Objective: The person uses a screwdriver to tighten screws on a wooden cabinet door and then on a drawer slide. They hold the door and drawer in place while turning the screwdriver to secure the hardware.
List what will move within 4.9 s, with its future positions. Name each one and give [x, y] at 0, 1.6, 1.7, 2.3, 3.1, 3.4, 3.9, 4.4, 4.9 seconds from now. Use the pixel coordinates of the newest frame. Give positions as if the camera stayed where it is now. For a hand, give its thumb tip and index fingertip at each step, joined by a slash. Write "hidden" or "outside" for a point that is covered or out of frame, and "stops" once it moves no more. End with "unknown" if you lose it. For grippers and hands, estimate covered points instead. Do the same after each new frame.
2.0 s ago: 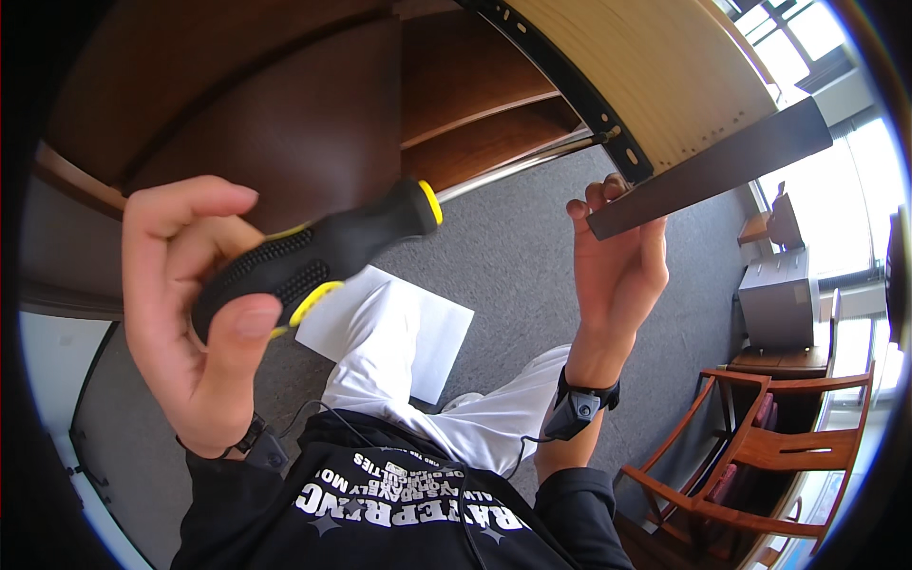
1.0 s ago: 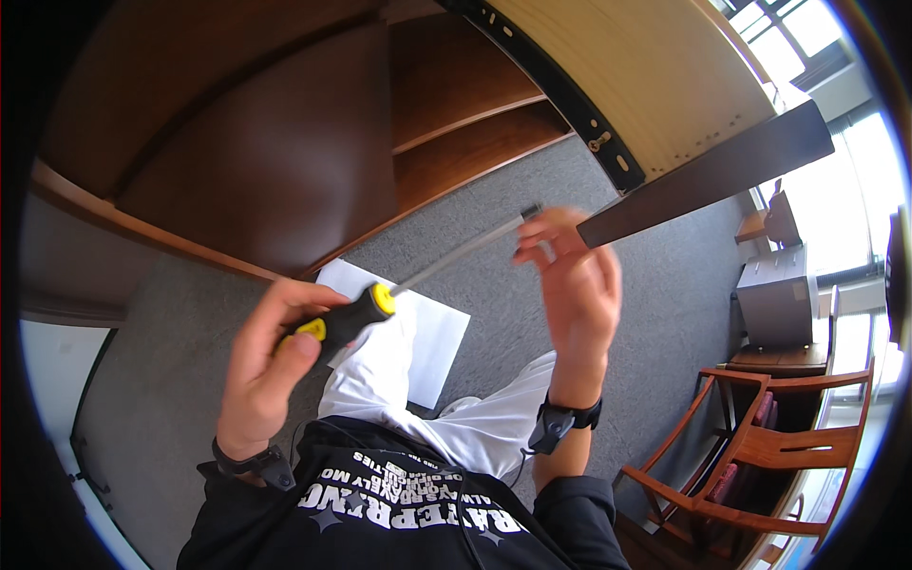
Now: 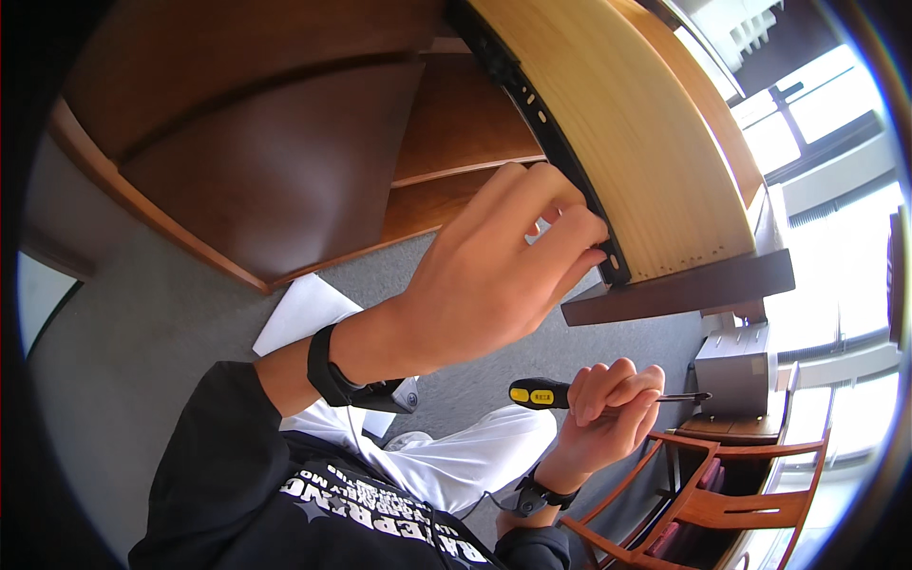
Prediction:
black and yellow screwdriver: [577, 396] [539, 347] [539, 347] [530, 346] [531, 354] [529, 361] stops
small metal screw: hidden hidden hidden hidden [493, 303] [588, 287] [596, 273] [604, 259] [610, 247]
left hand: [577, 258]/[592, 231] [407, 316]/[390, 312] [406, 316]/[389, 313] [408, 297]/[395, 297] [483, 307]/[480, 284] [562, 294]/[558, 266] [587, 263]/[592, 245] [586, 255]/[589, 238] [587, 255]/[591, 235]
right hand: [667, 392]/[619, 399] [638, 303]/[612, 273] [638, 303]/[611, 274] [626, 310]/[596, 264] [631, 308]/[600, 271] [616, 313]/[596, 274] [622, 312]/[596, 284] [622, 315]/[598, 283] [626, 315]/[600, 275]

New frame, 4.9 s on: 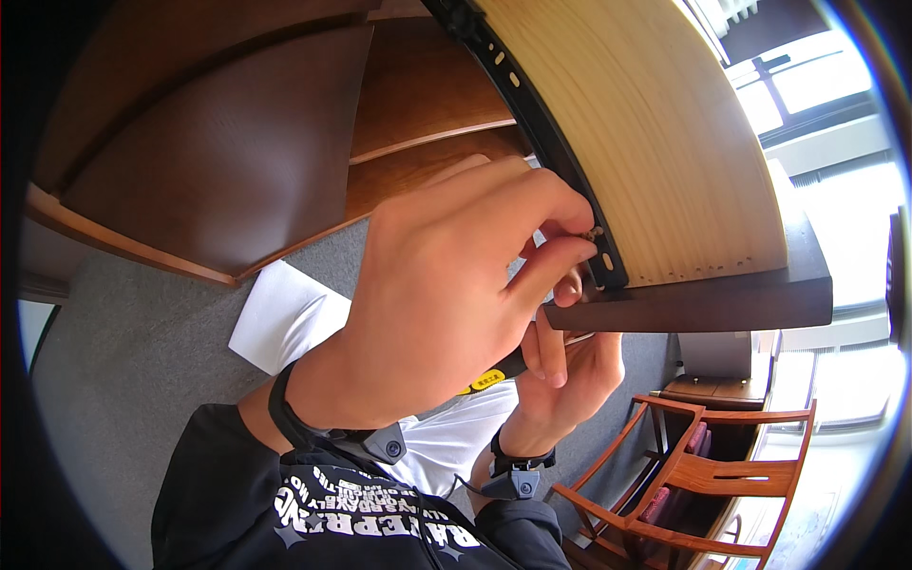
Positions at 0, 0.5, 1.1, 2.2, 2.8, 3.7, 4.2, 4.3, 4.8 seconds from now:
black and yellow screwdriver: [512, 365] [511, 367] [513, 370] hidden hidden [381, 395] [317, 306] [314, 300] [296, 354]
small metal screw: [594, 232] [594, 232] hidden hidden hidden [590, 213] stops
left hand: [569, 249]/[574, 228] [559, 248]/[561, 233] [560, 246]/[573, 231] [563, 247]/[577, 228] [547, 250]/[572, 224] [313, 428]/[303, 368] [209, 408]/[206, 289] [211, 403]/[202, 290] [212, 466]/[177, 354]
right hand: [612, 307]/[583, 264] [610, 309]/[579, 268] [607, 310]/[573, 284] [611, 309]/[578, 273] [612, 310]/[580, 264] [639, 398]/[557, 274] [646, 291]/[617, 219] [637, 289]/[608, 222] [650, 292]/[600, 238]

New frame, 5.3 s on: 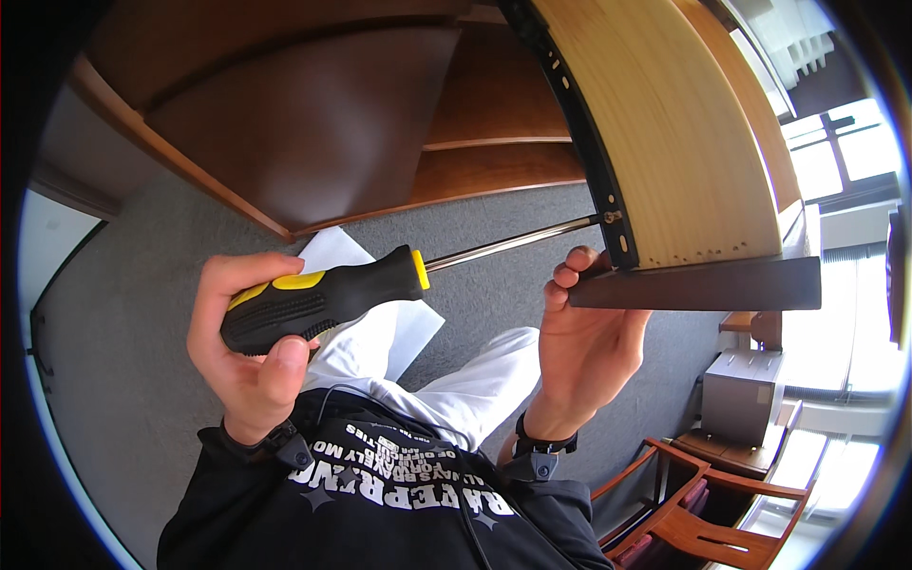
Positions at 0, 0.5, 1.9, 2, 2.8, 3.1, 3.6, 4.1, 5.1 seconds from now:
black and yellow screwdriver: [385, 278] [368, 296] [337, 277] [342, 276] [343, 290] [324, 287] [312, 387] [314, 345] [315, 216]
small metal screw: [610, 217] [603, 215] [601, 218] [604, 221] [602, 211] [600, 215] [599, 218] [597, 207] [585, 183]
left hand: [293, 340]/[277, 269] [294, 402]/[248, 278] [197, 352]/[164, 190] [213, 378]/[138, 195] [300, 338]/[207, 254] [144, 347]/[166, 196] [264, 465]/[107, 345] [276, 403]/[124, 280] [159, 267]/[221, 163]
right hand: [657, 293]/[609, 241] [656, 295]/[605, 249] [665, 304]/[621, 262] [663, 304]/[618, 252] [660, 305]/[602, 279] [654, 305]/[594, 283] [657, 301]/[599, 257] [649, 299]/[594, 277] [637, 279]/[580, 254]

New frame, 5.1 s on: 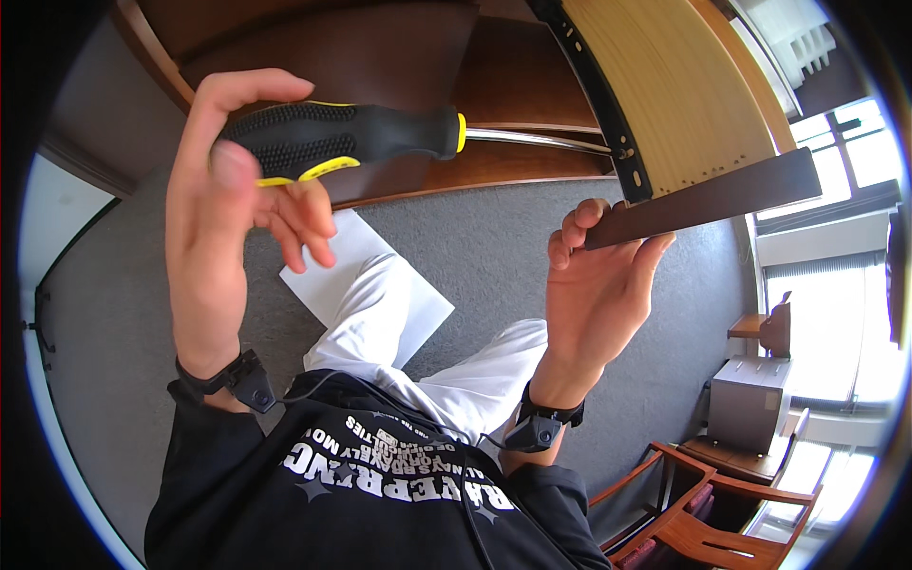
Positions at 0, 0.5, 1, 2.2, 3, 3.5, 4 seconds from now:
black and yellow screwdriver: [406, 133] [411, 141] [414, 141] [440, 215] [512, 255] [503, 279] [495, 234]
small metal screw: [624, 154] [624, 156] [622, 156] [630, 196] [671, 234] [652, 251] [662, 227]
left hand: [238, 144]/[303, 82] [287, 200]/[266, 24] [299, 177]/[313, 49] [386, 291]/[338, 79] [396, 434]/[437, 280] [409, 346]/[419, 372] [394, 307]/[397, 183]
right hand: [671, 241]/[624, 212] [673, 242]/[626, 209] [673, 243]/[633, 187] [681, 257]/[637, 211] [683, 265]/[635, 247] [679, 277]/[621, 249] [685, 273]/[628, 239]

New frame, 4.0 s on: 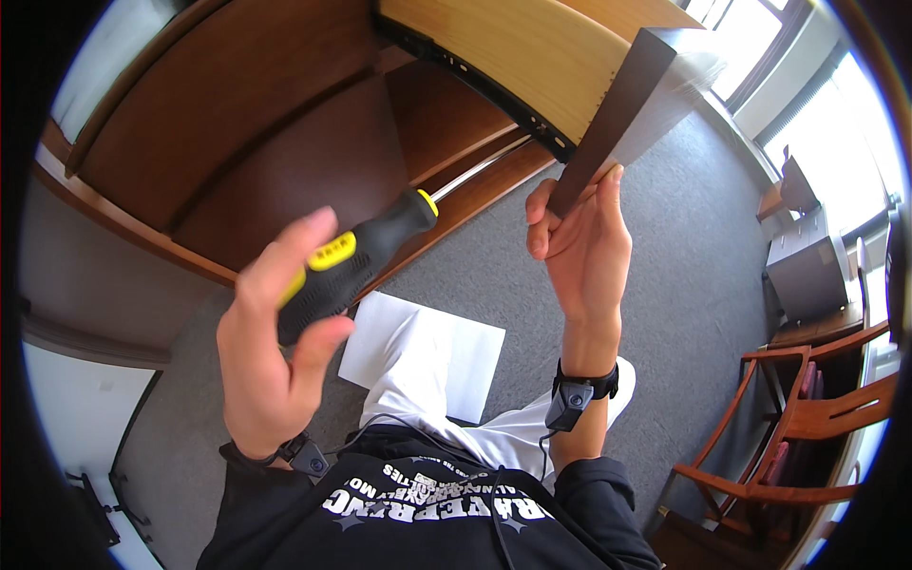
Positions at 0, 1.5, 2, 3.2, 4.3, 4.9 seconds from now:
black and yellow screwdriver: [399, 225] [398, 225] [377, 238] [333, 229] [343, 232] [331, 228]
small metal screw: [533, 135] [500, 150] [487, 178] [474, 122] [506, 134] [469, 121]
left hand: [355, 319]/[306, 226] [365, 309]/[372, 246] [358, 303]/[321, 183] [299, 285]/[302, 220] [260, 268]/[321, 229] [282, 273]/[318, 215]
right hand: [625, 168]/[552, 172] [629, 171]/[570, 182] [635, 171]/[573, 189] [587, 163]/[517, 192] [613, 179]/[521, 198] [590, 169]/[522, 191]

